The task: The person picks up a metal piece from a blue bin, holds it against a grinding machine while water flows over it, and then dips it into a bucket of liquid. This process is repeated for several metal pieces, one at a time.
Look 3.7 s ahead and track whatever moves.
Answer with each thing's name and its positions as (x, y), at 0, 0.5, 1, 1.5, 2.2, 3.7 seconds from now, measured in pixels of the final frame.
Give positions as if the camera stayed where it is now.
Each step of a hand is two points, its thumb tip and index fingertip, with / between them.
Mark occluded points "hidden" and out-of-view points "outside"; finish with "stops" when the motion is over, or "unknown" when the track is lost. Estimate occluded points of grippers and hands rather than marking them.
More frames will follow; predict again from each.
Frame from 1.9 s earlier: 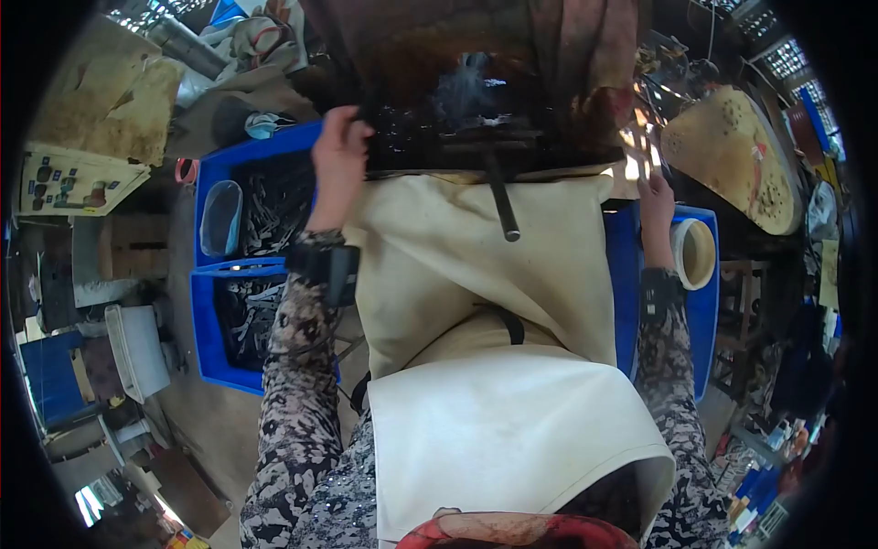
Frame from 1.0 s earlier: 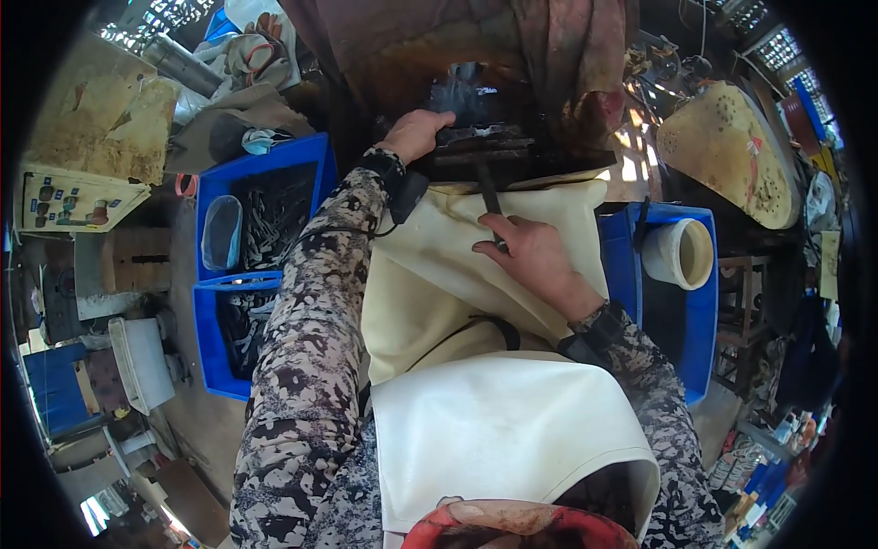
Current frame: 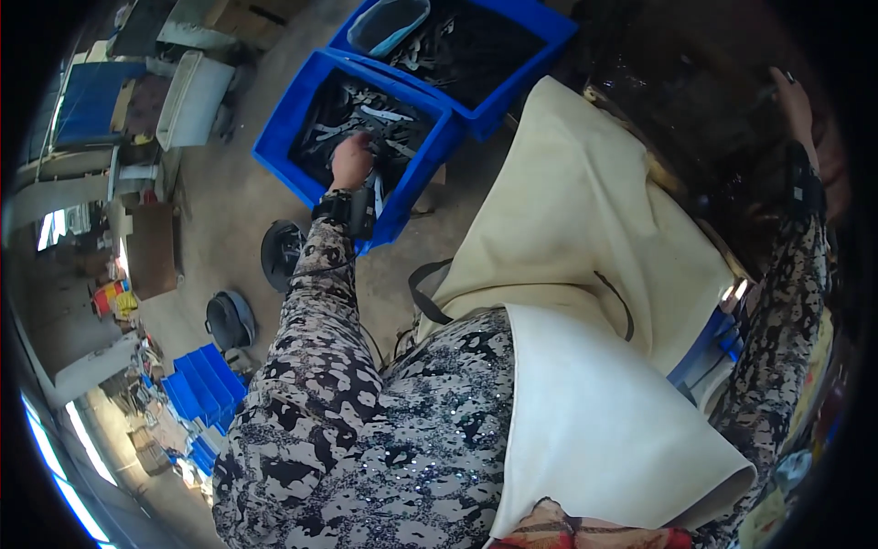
hinged metal clamp with rod handle: (752, 99) (742, 92) (723, 92) stops
dark metal knife blank: hidden (371, 165) (366, 108) (593, 27) (646, 77) (652, 82)
left hand: (366, 146)/(371, 137) (371, 174)/(372, 166) (373, 121)/(371, 116) (599, 16)/(613, 17) (642, 87)/(659, 77) (635, 92)/(660, 76)
right hand: (780, 87)/(770, 61) (766, 60)/(770, 72) (750, 193)/(748, 198) (734, 200)/(734, 208) (738, 201)/(738, 209) (740, 205)/(740, 212)

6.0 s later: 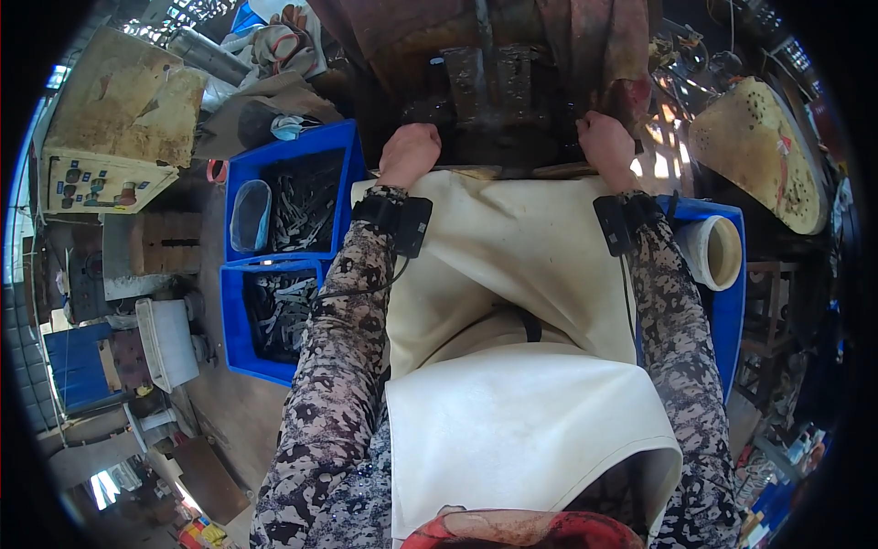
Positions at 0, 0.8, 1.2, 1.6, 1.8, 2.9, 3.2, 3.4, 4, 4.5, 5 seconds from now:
hinged metal clamp with rod handle: (488, 58) (488, 58) (488, 58) (488, 58) (488, 44) (490, 50) (489, 50) (488, 51) (495, 72) (507, 155) (509, 164)
dark metal knife blank: (431, 119) (431, 118) (429, 118) (428, 119) (430, 119) (437, 124) (437, 124) (437, 124) (423, 111) (446, 106) (441, 113)
right hand: (580, 120)/(588, 124) (580, 123)/(587, 125) (579, 123)/(587, 126) outside outside outside outside outside (479, 19)/(502, 17) (506, 209)/(519, 204) (512, 222)/(520, 190)

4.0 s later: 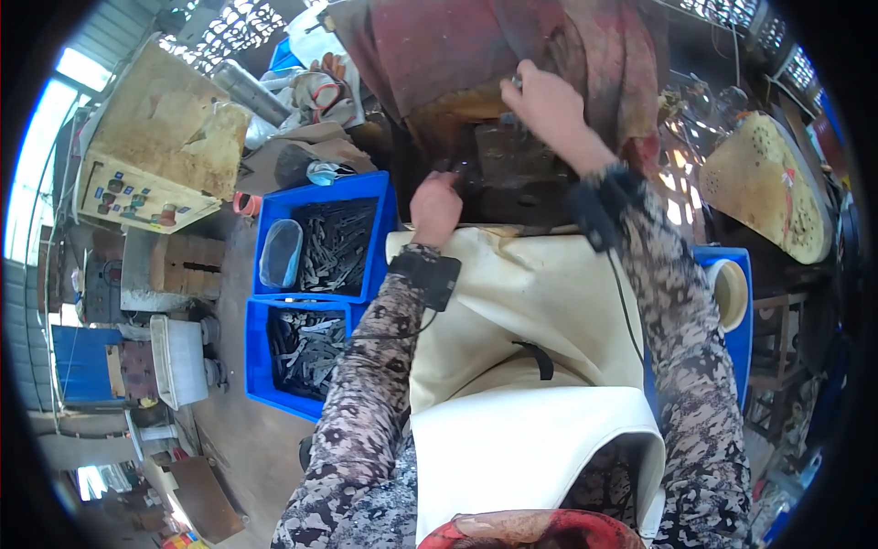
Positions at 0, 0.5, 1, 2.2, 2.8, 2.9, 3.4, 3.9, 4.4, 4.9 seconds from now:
hinged metal clamp with rod handle: (519, 135) (527, 213) (528, 221) (529, 227) (529, 227) (529, 227) (529, 227) (528, 223) (524, 147) (511, 108)
dark metal knife blank: (466, 120) (466, 120) (466, 120) (568, 163) stops
dark metal knife blank: (453, 169) (472, 164) (467, 170) (497, 171) (497, 165) (501, 170) (505, 175) (470, 113) stops
left hand: (450, 188)/(457, 181) (463, 180)/(470, 174) (465, 183)/(463, 189) (471, 180)/(492, 169) (465, 178)/(486, 168) (468, 176)/(488, 165) (473, 182)/(492, 171) (532, 293)/(550, 273) (526, 108)/(524, 91) (504, 53)/(499, 34)
right hand: (506, 85)/(525, 82) (526, 264)/(538, 259) (531, 276)/(539, 246) (573, 177)/(581, 182) stops

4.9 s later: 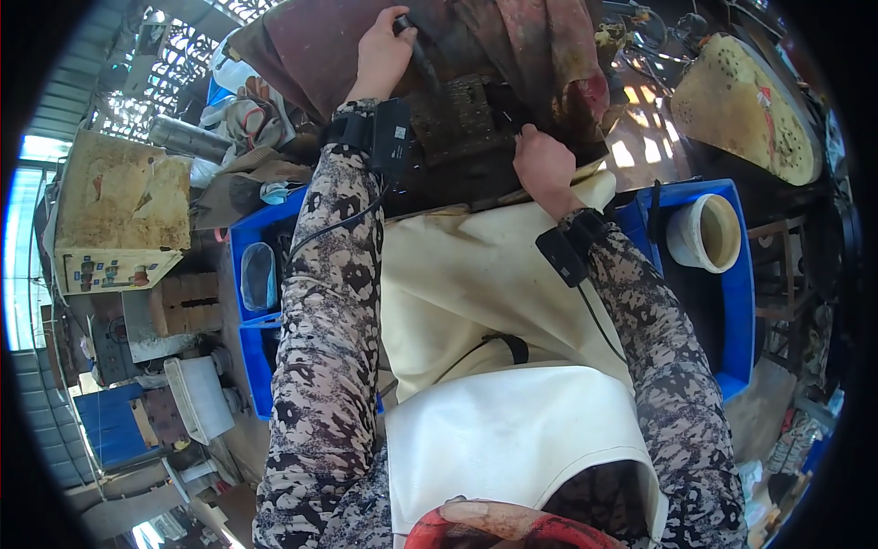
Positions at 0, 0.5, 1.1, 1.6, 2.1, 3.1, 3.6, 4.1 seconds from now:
dark metal knife blank: (512, 122) (514, 123) (539, 92) (573, 109) (554, 109) (520, 109) stops
dark metal knife blank: hidden hidden hidden (314, 347) (321, 340) (398, 141) (400, 147) (405, 147)
left hand: (412, 29)/(403, 11) (394, 90)/(387, 67) (279, 323)/(274, 316) (325, 347)/(324, 340) (328, 346)/(328, 339) (387, 163)/(396, 134) (398, 171)/(408, 165) (398, 170)/(407, 166)
right hand: (517, 138)/(527, 143) (518, 138)/(527, 142) (532, 116)/(542, 110) (564, 123)/(561, 125) (568, 138)/(569, 132) (531, 122)/(536, 118) (526, 127)/(534, 129) (528, 126)/(536, 129)

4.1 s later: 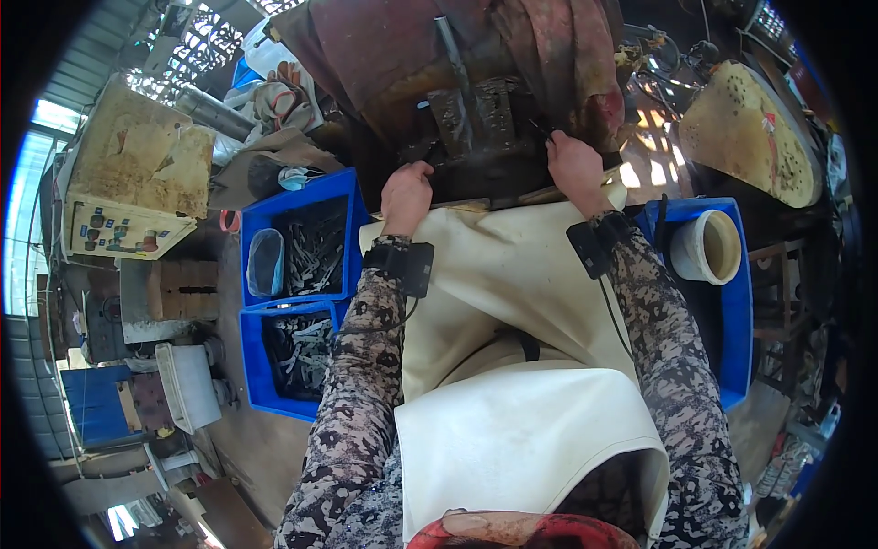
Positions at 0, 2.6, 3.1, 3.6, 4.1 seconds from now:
dark metal knife blank: (539, 129) (540, 128) (540, 129) (541, 130) (547, 105)
right hand: (550, 143)/(557, 146) (549, 142)/(557, 146) (550, 143)/(557, 146) (550, 143)/(557, 146) (545, 116)/(557, 118)

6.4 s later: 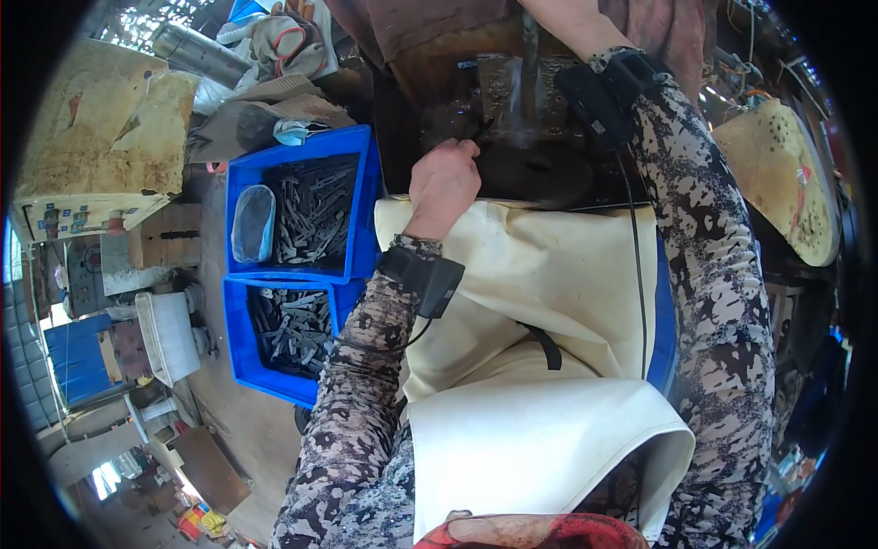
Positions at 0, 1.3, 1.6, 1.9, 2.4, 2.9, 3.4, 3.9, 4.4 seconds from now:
hinged metal clamp with rod handle: (530, 66) (530, 68) (531, 68) (530, 66) (529, 66) (527, 117) (550, 202) stops
dark metal knife blank: hidden hidden hidden hidden hidden (535, 79) (531, 263) (597, 153) (578, 149)
dark metal knife blank: (476, 135) (477, 136) (478, 135) (477, 136) (475, 133) (445, 100) (476, 121) (501, 118) (557, 167)
left hand: (467, 160)/(473, 154) (467, 161)/(473, 157) (467, 162)/(473, 157) (466, 161)/(472, 157) (464, 156)/(470, 154) (446, 140)/(455, 120) (466, 133)/(466, 129) (466, 136)/(462, 138) (540, 178)/(547, 159)
right hand: outside outside outside outside outside (545, 96)/(561, 91) (543, 273)/(550, 257) (585, 179)/(579, 182) (568, 137)/(566, 129)

